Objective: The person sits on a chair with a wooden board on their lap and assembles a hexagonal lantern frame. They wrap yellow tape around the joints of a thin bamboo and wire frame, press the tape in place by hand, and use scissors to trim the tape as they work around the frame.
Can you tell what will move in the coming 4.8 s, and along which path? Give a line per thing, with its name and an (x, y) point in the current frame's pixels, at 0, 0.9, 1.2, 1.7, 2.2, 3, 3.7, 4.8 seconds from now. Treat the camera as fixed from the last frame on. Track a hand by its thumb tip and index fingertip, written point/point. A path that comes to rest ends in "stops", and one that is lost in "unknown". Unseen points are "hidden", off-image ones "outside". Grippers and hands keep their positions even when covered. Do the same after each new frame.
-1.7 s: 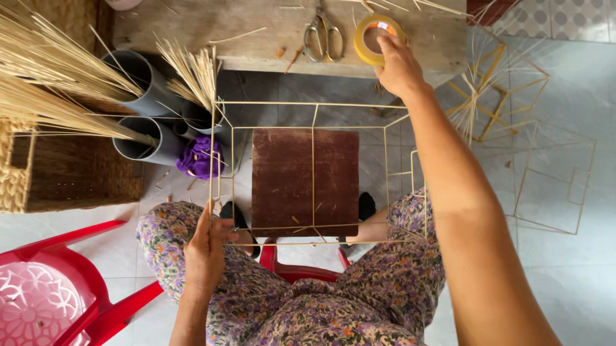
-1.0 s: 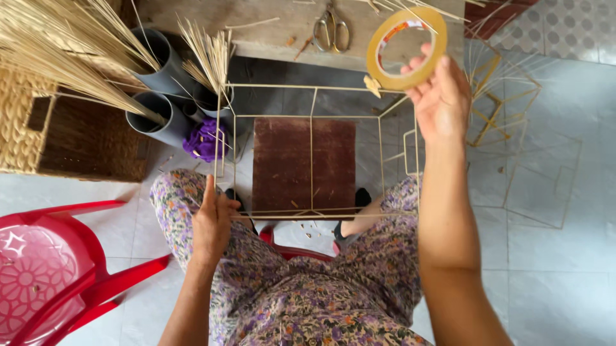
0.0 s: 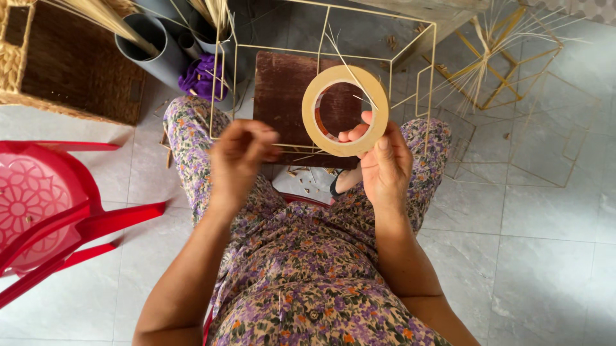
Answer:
thick yellow tape roll: (345, 111) outside outside stops
thin yellow tape roll: hidden hidden hidden outside outside (305, 106) (306, 184) (282, 201)
left hand: (268, 137)/(266, 136) (189, 88)/(185, 75) (185, 78)/(180, 65) (181, 73)/(176, 58) (178, 90)/(173, 77) (181, 124)/(172, 110) (310, 240)/(314, 229) (251, 216)/(244, 215)
right hand: (385, 140)/(369, 117) outside outside outside outside (310, 146)/(307, 92) (316, 209)/(319, 162) (289, 216)/(294, 209)

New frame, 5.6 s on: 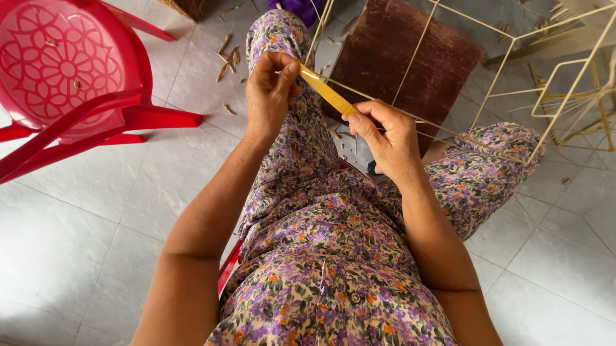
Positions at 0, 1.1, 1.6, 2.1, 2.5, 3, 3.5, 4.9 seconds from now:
rectangular wire basket frame: (448, 58) (435, 51) (413, 59) (409, 69) (401, 66) (401, 68) (403, 71) (411, 65)
thin yellow tape roll: (354, 117) (441, 132) (586, 178) (570, 181) (553, 174) (549, 171) stops
left hand: (293, 63)/(292, 67) (306, 67)/(309, 76) (303, 65)/(305, 73) (306, 68)/(305, 73) (307, 68)/(308, 72) (302, 69)/(290, 65) (308, 70)/(295, 65) (368, 99)/(371, 92)
right hand: (351, 115)/(348, 114) (430, 127)/(424, 118) (568, 176)/(578, 174) (543, 186)/(554, 182) (525, 177)/(533, 176) (522, 177)/(532, 173) (520, 174)/(532, 171) (436, 126)/(444, 107)

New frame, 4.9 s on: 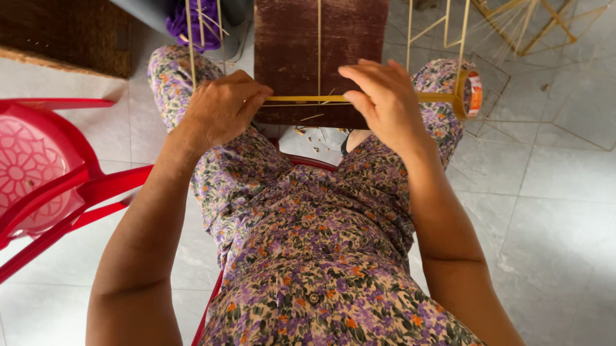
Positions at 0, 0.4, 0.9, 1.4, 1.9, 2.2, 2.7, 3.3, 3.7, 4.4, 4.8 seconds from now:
rectangular wire basket frame: (325, 40) (322, 42) (321, 13) (321, 19) (352, 88) (360, 123) (323, 126) (306, 121) (306, 122) (312, 119) (304, 121)
thin yellow tape roll: (469, 94) (469, 94) (460, 100) (457, 98) (396, 226) (319, 222) (277, 232) (246, 218) (254, 221) (271, 227) (281, 231)
left hand: (266, 98)/(269, 90) (352, 103)/(353, 98) (413, 111)/(418, 104) (442, 116)/(422, 104) (365, 243)/(348, 220) (281, 215)/(275, 199) (184, 206)/(122, 155) unknown
right hand: (345, 97)/(343, 76) (367, 104)/(367, 96) (441, 120)/(461, 102) (444, 121)/(457, 115) (406, 250)/(423, 214) (329, 253)/(354, 218) (286, 241)/(302, 222) (298, 222)/(297, 206) (287, 231)/(285, 216) (297, 235)/(290, 223) (280, 245)/(288, 225)

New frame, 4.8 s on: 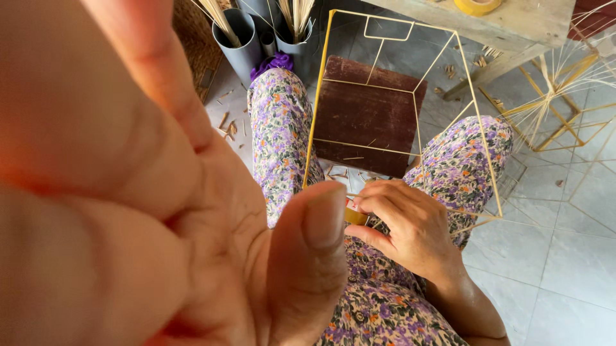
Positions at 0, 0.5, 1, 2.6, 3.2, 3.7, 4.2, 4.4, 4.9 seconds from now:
rectangular wire basket frame: (397, 120) (396, 133) (396, 141) (408, 147) (395, 129) (394, 116) (399, 111) (396, 118) (412, 135)
thin yellow tape roll: (355, 211) (341, 210) (385, 239) (478, 206) hidden hidden hidden hidden (468, 192)
right hand: (348, 228)/(363, 207) (348, 239)/(368, 216) (388, 282)/(399, 247) (510, 218)/(524, 211) (416, 196)/(413, 184) (482, 167)/(496, 135) unknown

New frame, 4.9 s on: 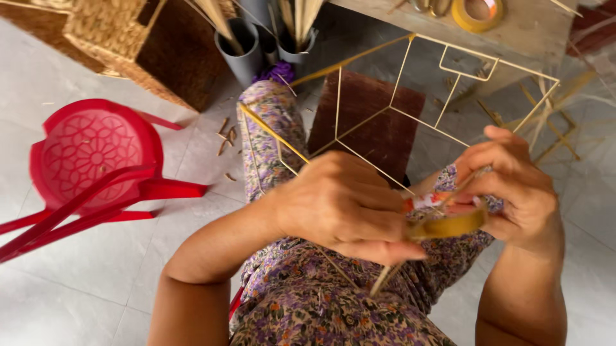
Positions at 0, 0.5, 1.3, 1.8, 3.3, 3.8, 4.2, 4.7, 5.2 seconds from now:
rectangular wire basket frame: (395, 154) (426, 137) (393, 123) (409, 115) (422, 123) (409, 119) (410, 122) (420, 126) (398, 119)
thin yellow tape roll: (446, 215) (422, 122) (345, 149) (547, 198) (582, 148) (586, 145) (586, 145) (606, 147) (557, 182)
left hand: (421, 262)/(391, 234) (360, 91)/(371, 82) (297, 125)/(301, 111) (288, 118)/(287, 114) (288, 107)/(293, 103) (317, 117)/(314, 117) (390, 131)/(370, 129) (482, 149)/(498, 126) (536, 161)/(537, 154)
right hand: (445, 206)/(458, 192) (415, 143)/(453, 132) (336, 181)/(357, 163) (553, 255)/(559, 224) (568, 158)/(564, 143) (430, 136)/(434, 132) (431, 136)/(439, 138) (582, 141)/outside (557, 186)/(563, 183)

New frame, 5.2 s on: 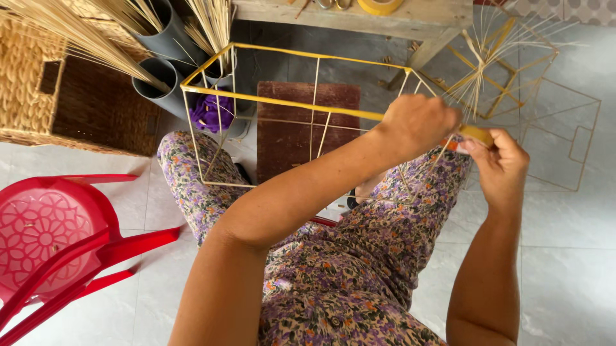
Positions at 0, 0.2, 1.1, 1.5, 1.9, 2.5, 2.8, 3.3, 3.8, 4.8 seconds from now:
rectangular wire basket frame: (318, 120) (312, 135) (345, 173) (331, 175) (329, 182) (333, 174) (338, 170) (333, 176) (328, 183) (332, 174)
thin yellow tape roll: (469, 138) (469, 172) (328, 245) (305, 264) (381, 261) (510, 177) (497, 170) (448, 186) (421, 182) (455, 185)
left hand: (443, 126)/(443, 120) (431, 177)/(432, 165) (285, 222)/(305, 211) (269, 276)/(271, 251) (268, 277)/(266, 260) (259, 260)/(256, 259) (258, 258)/(258, 261) (263, 250)/(262, 248) (318, 247)/(308, 237) (452, 200)/(441, 180)
right hand: (471, 142)/(475, 138) (471, 166)/(474, 160) (335, 239)/(367, 238) (301, 270)/(332, 254) outside/(386, 282) (507, 197)/(523, 176) (486, 180)/(505, 164) (449, 186)/(443, 174) (397, 215)/(396, 203) (445, 207)/(444, 194)

